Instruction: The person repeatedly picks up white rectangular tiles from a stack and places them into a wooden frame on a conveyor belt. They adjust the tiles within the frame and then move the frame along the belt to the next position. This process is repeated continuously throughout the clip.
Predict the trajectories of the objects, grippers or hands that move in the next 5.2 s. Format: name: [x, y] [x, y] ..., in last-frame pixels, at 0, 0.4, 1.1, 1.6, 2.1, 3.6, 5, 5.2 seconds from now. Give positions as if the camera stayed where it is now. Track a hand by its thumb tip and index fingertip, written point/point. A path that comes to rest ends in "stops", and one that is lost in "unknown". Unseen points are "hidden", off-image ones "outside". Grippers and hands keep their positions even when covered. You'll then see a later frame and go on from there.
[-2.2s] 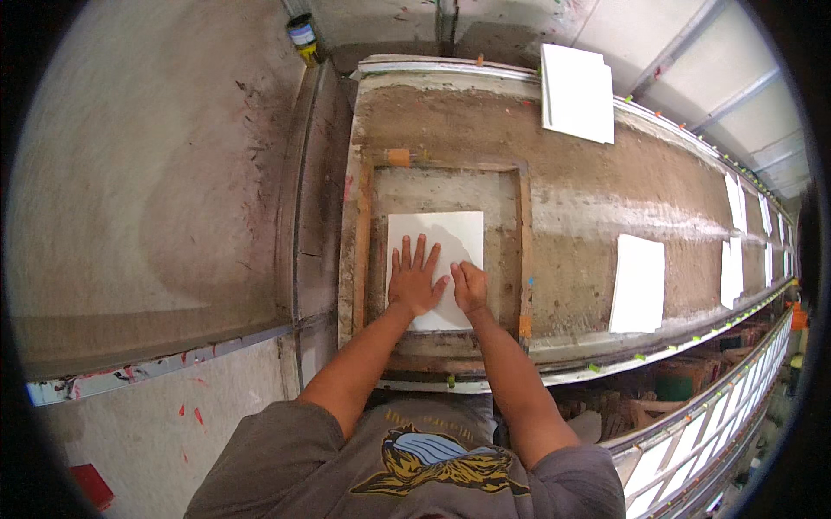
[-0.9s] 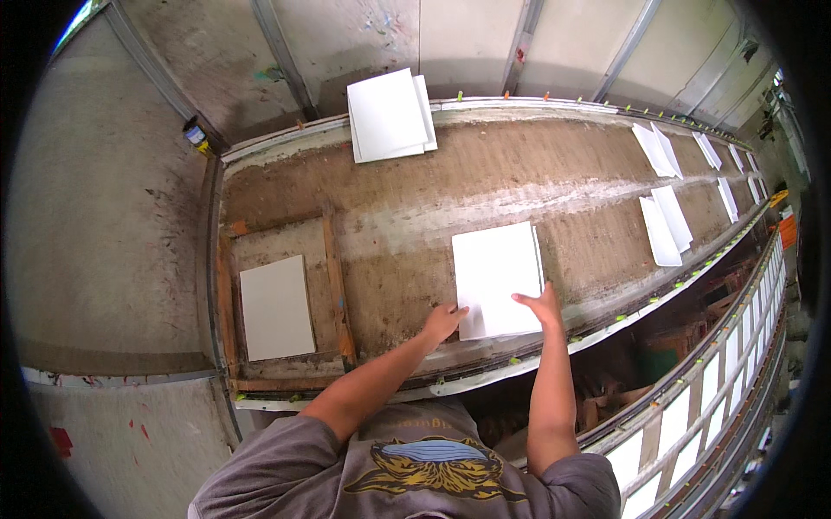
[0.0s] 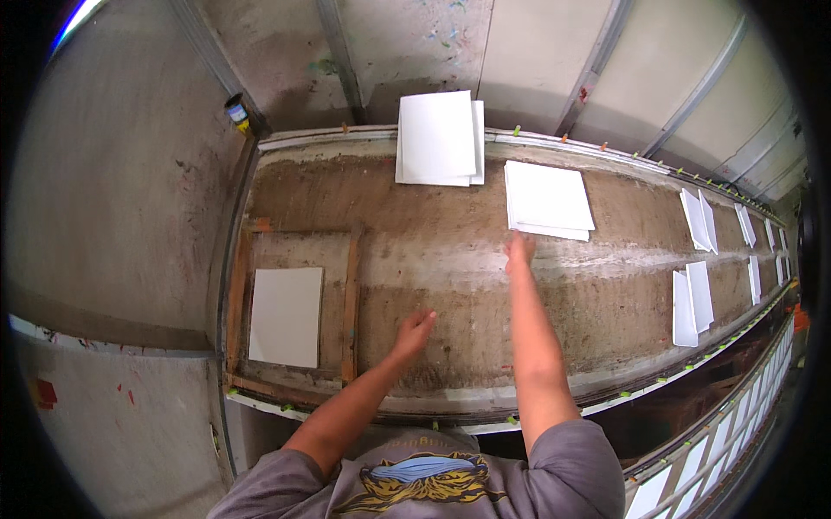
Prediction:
wooden frame: [293, 309] [293, 309] [293, 309] [293, 309] [293, 309] [295, 310] [429, 309] [431, 310]
white rectangular tile: [547, 199] [547, 199] [545, 196] [517, 148] [436, 137] stops
left hand: [433, 314]/[430, 313] [408, 301]/[404, 295] [440, 309]/[437, 306] [440, 304]/[441, 303] [419, 308]/[420, 307] [246, 318]/[239, 318] [357, 341]/[348, 331] [358, 340]/[350, 331]
right hand: [510, 229]/[516, 231] [410, 306]/[414, 298] [530, 206]/[518, 218] [498, 186]/[513, 185] [456, 174]/[479, 166] [360, 334]/[381, 313] [500, 332]/[516, 309] [500, 334]/[517, 310]

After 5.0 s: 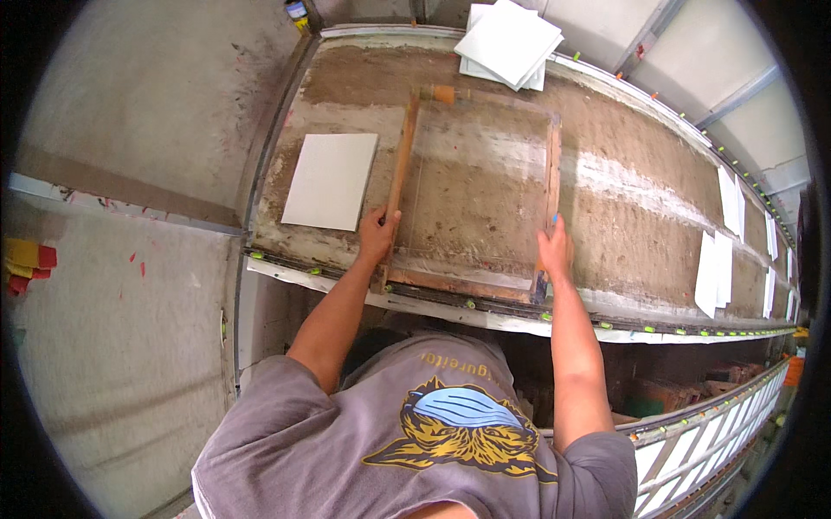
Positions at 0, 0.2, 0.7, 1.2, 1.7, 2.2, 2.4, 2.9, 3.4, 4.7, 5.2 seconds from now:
white rectangular tile: [509, 42] [509, 42] [509, 42] [509, 42] [509, 42] [508, 43] [501, 42] [498, 33] [480, 155] [464, 195] [462, 196]
left hand: [398, 213]/[389, 206] [399, 213]/[390, 207] [400, 213]/[388, 202] [399, 216]/[388, 203] [404, 182]/[386, 167] [405, 185]/[393, 176] [400, 190]/[390, 179] [402, 187]/[393, 176] [432, 176]/[430, 171] [430, 203]/[415, 185] [431, 202]/[414, 184]
right hand: [540, 231]/[558, 213] [539, 234]/[558, 216] [536, 235]/[556, 218] [537, 237]/[554, 224] [538, 206]/[557, 206] [508, 99]/[519, 101] [503, 89]/[515, 96] [509, 81]/[507, 86] [515, 215]/[515, 220] [503, 208]/[511, 201] [499, 210]/[508, 201]

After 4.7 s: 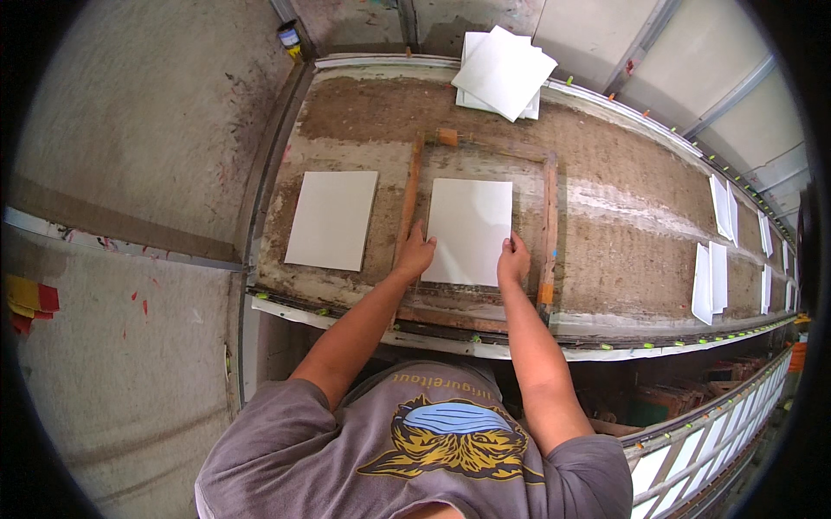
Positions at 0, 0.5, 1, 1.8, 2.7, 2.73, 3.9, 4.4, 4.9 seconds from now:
left hand: [435, 238]/[420, 220] [436, 237]/[418, 219] [436, 239]/[420, 221] [437, 242]/[423, 224] [472, 241]/[463, 213] stops
right hand: [506, 240]/[513, 232] [502, 242]/[511, 233] [503, 246]/[510, 237] [503, 249]/[511, 241] [479, 236]/[497, 215] [478, 237]/[497, 216] [475, 248]/[485, 262] [501, 180]/[505, 197] [438, 180]/[445, 192]

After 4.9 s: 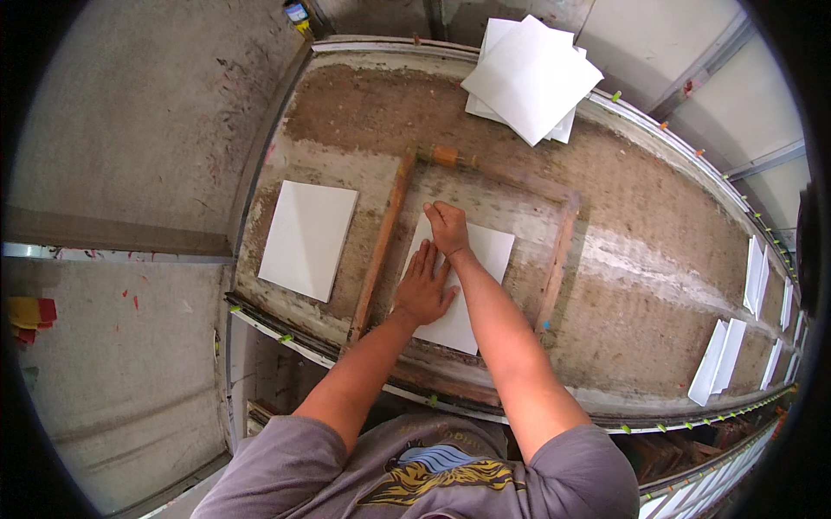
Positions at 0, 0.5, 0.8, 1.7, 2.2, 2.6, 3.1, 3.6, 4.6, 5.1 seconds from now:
wooden frame: [465, 272] [465, 272] [466, 272] [475, 264] [568, 272] [591, 292] [591, 300] [589, 304] stops
left hand: [454, 286]/[447, 252] [455, 282]/[450, 246] [424, 282]/[402, 241] [384, 280]/[368, 264] [485, 295]/[463, 268] [521, 311]/[501, 289] [525, 321]/[503, 300] [525, 323]/[503, 301] [525, 326]/[507, 303] [522, 330]/[504, 310]
right hand: [427, 206]/[436, 219] [519, 290]/[532, 288] [524, 333]/[551, 327] [542, 334]/[558, 335] [618, 336]/[631, 332] [628, 348]/[640, 343] [629, 353]/[641, 347] [626, 357]/[639, 351] [627, 357]/[639, 353] [628, 363]/[645, 355]

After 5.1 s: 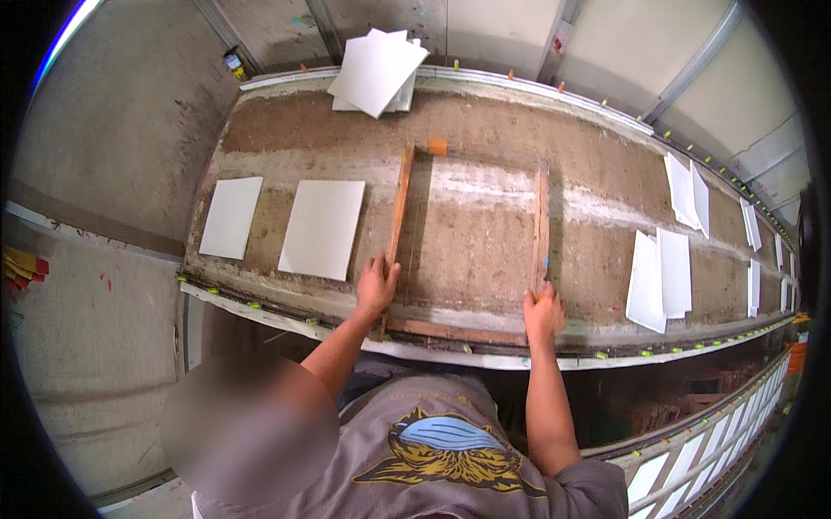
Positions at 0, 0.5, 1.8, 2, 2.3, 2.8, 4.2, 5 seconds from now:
white rectangular tile: [378, 73] [378, 73] [397, 77] [432, 119] [474, 194] [466, 236] [462, 246] [461, 245]
left hand: [398, 266]/[382, 253] [401, 252]/[394, 232] [398, 255]/[394, 238] [398, 252]/[393, 236] [397, 247]/[392, 232] [422, 257]/[410, 245] [425, 266]/[409, 257] [424, 267]/[409, 257]
right hand: [530, 292]/[552, 283] [403, 181]/[416, 170] [431, 127]/[429, 122] [475, 171]/[474, 164] [516, 244]/[514, 237] [505, 276]/[509, 274] [495, 269]/[504, 256] [494, 271]/[503, 257]

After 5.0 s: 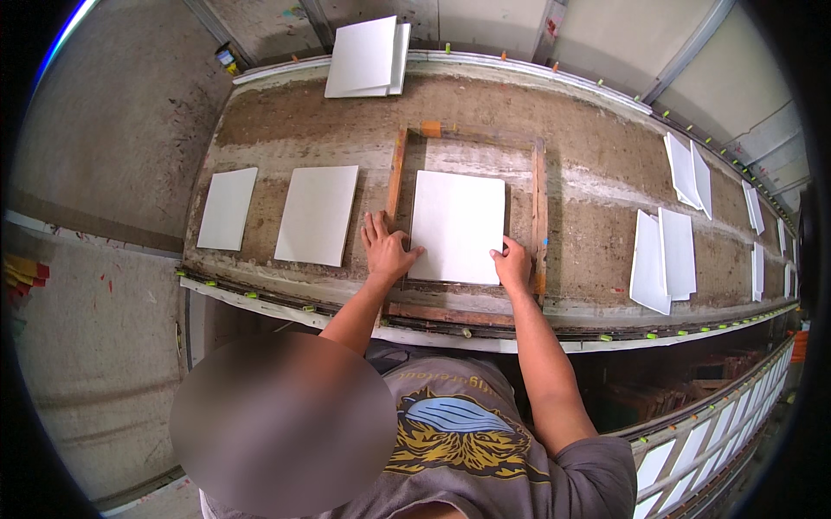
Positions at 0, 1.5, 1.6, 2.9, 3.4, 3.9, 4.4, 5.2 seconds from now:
left hand: [420, 250]/[405, 240] [463, 244]/[452, 215] [463, 245]/[452, 216] unknown
right hand: [492, 252]/[501, 239] [471, 225]/[493, 202] [471, 220]/[494, 197] [475, 190]/[480, 205] [416, 168]/[426, 181] [478, 231]/[488, 247] [497, 235]/[497, 251] [555, 255]/[570, 251]

